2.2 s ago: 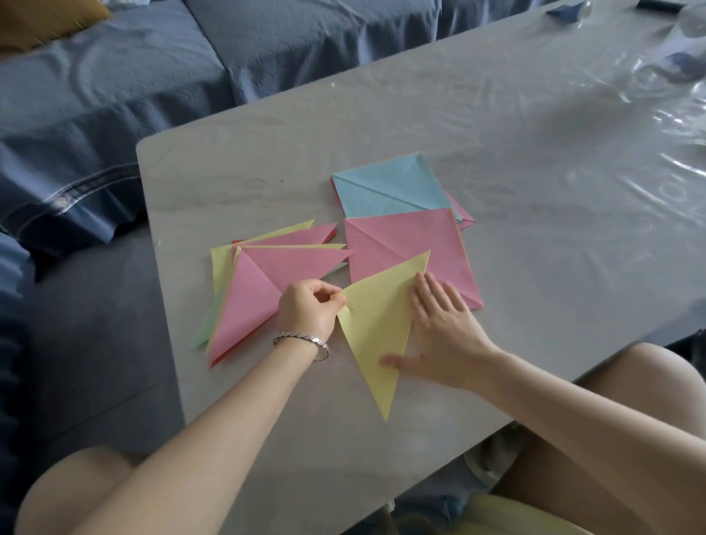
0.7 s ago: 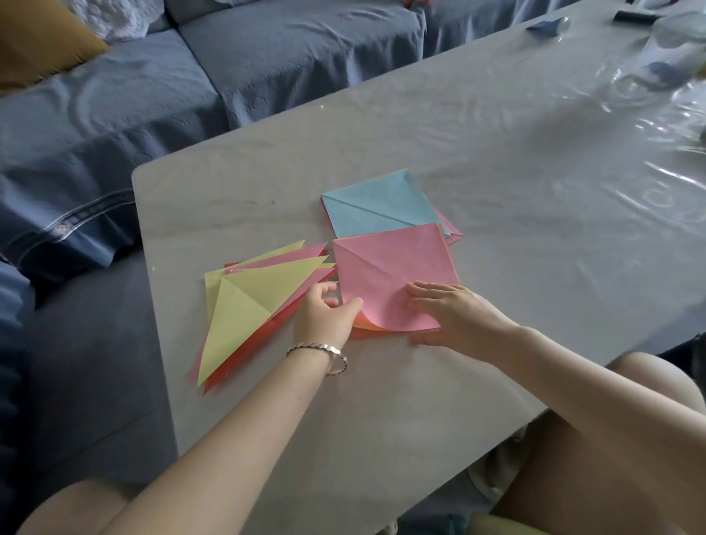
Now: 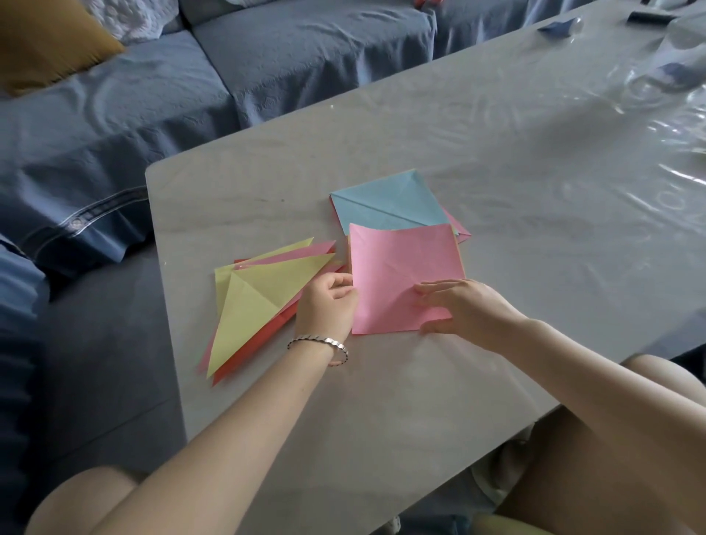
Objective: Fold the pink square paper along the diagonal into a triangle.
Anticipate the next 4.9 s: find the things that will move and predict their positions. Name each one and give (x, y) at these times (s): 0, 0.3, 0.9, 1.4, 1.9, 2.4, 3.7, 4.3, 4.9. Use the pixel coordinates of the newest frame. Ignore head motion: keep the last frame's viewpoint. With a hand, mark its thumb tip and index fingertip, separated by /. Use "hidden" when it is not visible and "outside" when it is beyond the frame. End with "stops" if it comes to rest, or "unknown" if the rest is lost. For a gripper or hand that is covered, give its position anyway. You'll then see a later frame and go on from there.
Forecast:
pink paper sheet: (404, 276) (403, 274) (387, 323) (380, 291) (397, 327) (399, 331) (401, 345) (387, 320) (387, 328)
left hand: (353, 288)/(355, 276) (377, 285)/(366, 284) (363, 297)/(349, 285) (356, 280)/(360, 277) (380, 283)/(383, 274) (384, 294)/(391, 268) (380, 304)/(387, 283) (351, 300)/(350, 298) (341, 307)/(343, 307)
right hand: (416, 324)/(404, 293) (414, 331)/(403, 288) (424, 374)/(414, 373) (416, 308)/(406, 310) (406, 299)/(411, 302) (409, 291)/(408, 280) (409, 300)/(404, 293) (384, 336)/(373, 329) (418, 307)/(411, 284)

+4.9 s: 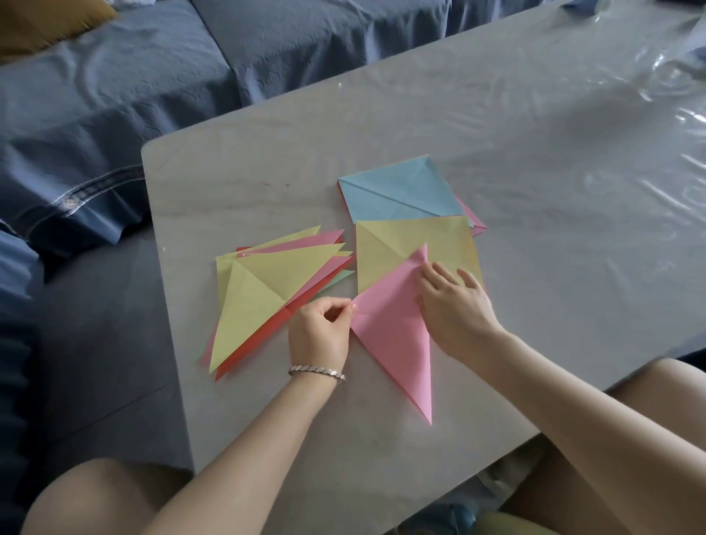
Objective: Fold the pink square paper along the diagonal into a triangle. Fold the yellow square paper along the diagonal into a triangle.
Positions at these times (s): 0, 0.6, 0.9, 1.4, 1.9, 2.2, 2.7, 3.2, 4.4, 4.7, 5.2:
pink paper sheet: (397, 325) (398, 331) (399, 331) (372, 312) (297, 271) (266, 292) stops
yellow paper sheet: (408, 243) (408, 243) (408, 243) (408, 243) (408, 243) (417, 270) (416, 269) (411, 291) (425, 328) (429, 340) (424, 350)
left hand: (350, 302)/(352, 302) (349, 303)/(351, 305) (349, 303)/(351, 305) (327, 275)/(332, 274) (281, 260)/(275, 234) (372, 295)/(361, 275) (374, 289)/(357, 273) (361, 307)/(354, 280) (409, 295)/(411, 271) (409, 305)/(412, 270) (409, 306)/(406, 270)
right hand: (429, 303)/(422, 278) (411, 314)/(425, 254) (408, 388)/(422, 288) (403, 383)/(410, 296) (413, 328)/(407, 287) (418, 318)/(410, 291) (418, 322)/(412, 291) (465, 335)/(450, 322) (430, 296)/(445, 294) (438, 296)/(445, 285) (435, 302)/(440, 290)

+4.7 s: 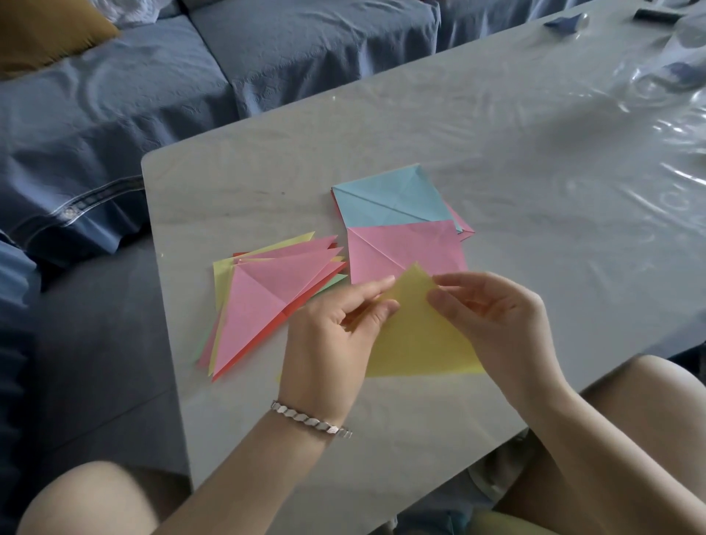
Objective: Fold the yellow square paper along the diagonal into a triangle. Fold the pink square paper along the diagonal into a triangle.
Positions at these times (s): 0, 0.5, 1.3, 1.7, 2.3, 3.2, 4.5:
yellow paper sheet: (415, 333) (406, 342) (411, 348) (410, 343) (387, 330) (384, 334) (258, 293)
pink paper sheet: (406, 249) (406, 249) (406, 249) (406, 249) (406, 249) (406, 249) (421, 271)
left hand: (396, 301)/(398, 267) (395, 302)/(392, 268) (391, 304)/(393, 287) (375, 303)/(381, 305) (346, 308)/(349, 315) (345, 309)/(347, 314) (379, 279)/(363, 263)
right hand: (423, 293)/(429, 282) (421, 299)/(424, 286) (418, 304)/(418, 298) (415, 284)/(403, 278) (419, 320)/(430, 313) (380, 432)/(406, 309) (422, 333)/(421, 294)

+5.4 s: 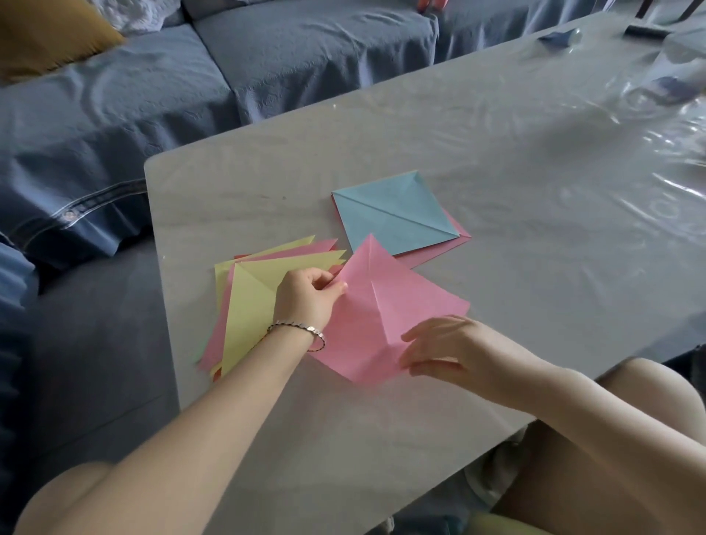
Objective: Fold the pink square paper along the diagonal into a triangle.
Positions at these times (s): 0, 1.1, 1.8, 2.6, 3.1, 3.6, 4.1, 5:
pink paper sheet: (378, 312) (398, 334) (401, 337) (404, 351) (386, 328) stops
left hand: (345, 281)/(342, 282) (370, 291)/(377, 277) (376, 294)/(381, 276) (387, 307)/(393, 289) (351, 305)/(353, 310) (344, 309)/(346, 315) stops
right hand: (406, 370)/(399, 367) (406, 301)/(409, 295) (411, 292)/(411, 282) (407, 307)/(402, 302) (393, 383)/(382, 383) (406, 312)/(411, 305) (404, 287)/(409, 253) (397, 413)/(407, 308)

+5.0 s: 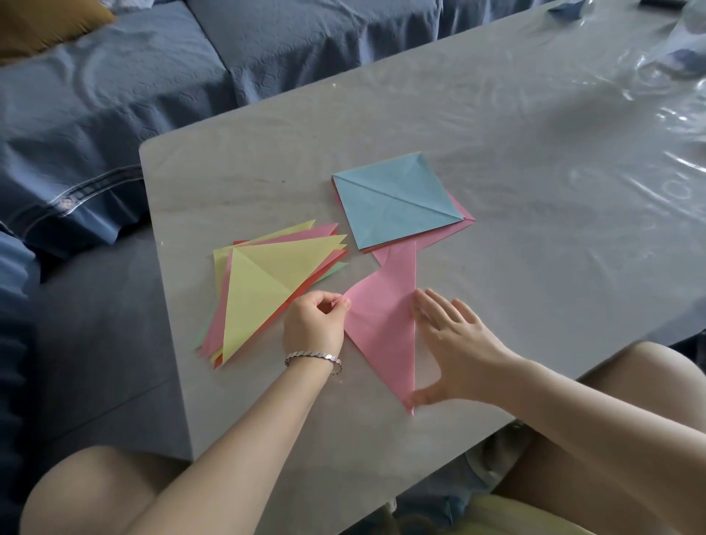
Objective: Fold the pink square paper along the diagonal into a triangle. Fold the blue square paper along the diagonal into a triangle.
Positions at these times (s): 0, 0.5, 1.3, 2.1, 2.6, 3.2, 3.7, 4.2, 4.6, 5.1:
pink paper sheet: (386, 317) (318, 268) (312, 317) (252, 272) (254, 287) stops
blue paper sheet: (395, 200) (395, 200) (389, 192) (390, 185) (396, 222) (376, 308) (369, 305) (399, 324) (408, 321) (406, 321)
left hand: (345, 296)/(346, 300) (278, 235)/(281, 238) (342, 242)/(334, 230) (301, 284)/(314, 245) (363, 255)/(348, 245) (331, 289)/(330, 276) (341, 268)/(345, 276) (378, 290)/(385, 292) (393, 293)/(399, 276) (389, 293)/(398, 270)
right hand: (400, 399)/(410, 293) (400, 295)/(403, 245) (383, 235)/(381, 213) (404, 221)/(404, 225) (419, 266)/(421, 260) (451, 344)/(433, 333) (410, 336)/(400, 336) (407, 295)/(412, 300) (410, 288)/(420, 292) (415, 287)/(414, 276)

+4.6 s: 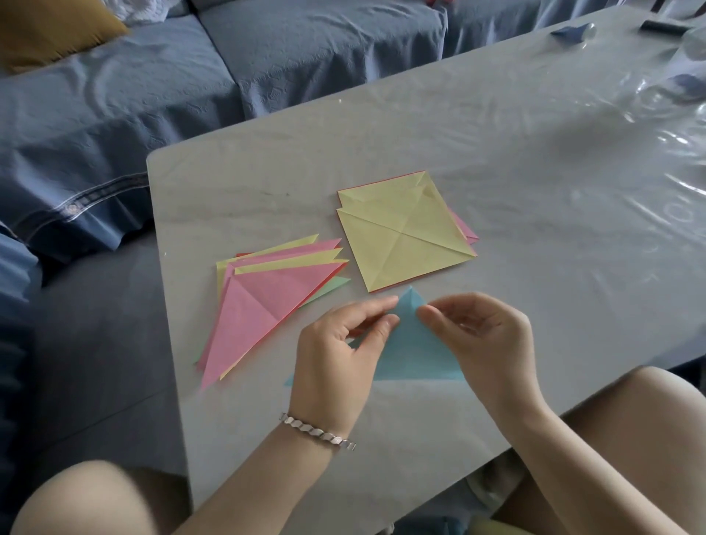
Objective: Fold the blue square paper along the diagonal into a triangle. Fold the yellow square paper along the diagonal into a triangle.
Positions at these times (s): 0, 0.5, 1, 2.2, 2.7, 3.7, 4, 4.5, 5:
blue paper sheet: (410, 344) (410, 346) (410, 346) (394, 332) (393, 337) (380, 339) (277, 298) (261, 295) (261, 295)
left hand: (395, 314)/(402, 297) (391, 314)/(401, 292) (391, 313)/(407, 292) (347, 316)/(350, 318) (340, 314)/(345, 319) (332, 308)/(336, 312) (245, 254)/(250, 253) (364, 269)/(362, 257) (379, 253)/(359, 244)
right hand: (413, 309)/(423, 313) (418, 309)/(417, 298) (418, 309)/(421, 298) (387, 384)/(378, 371) (413, 307)/(421, 285) (398, 419)/(384, 329) (404, 288)/(402, 249) (388, 290)/(388, 251) (391, 288)/(395, 262)

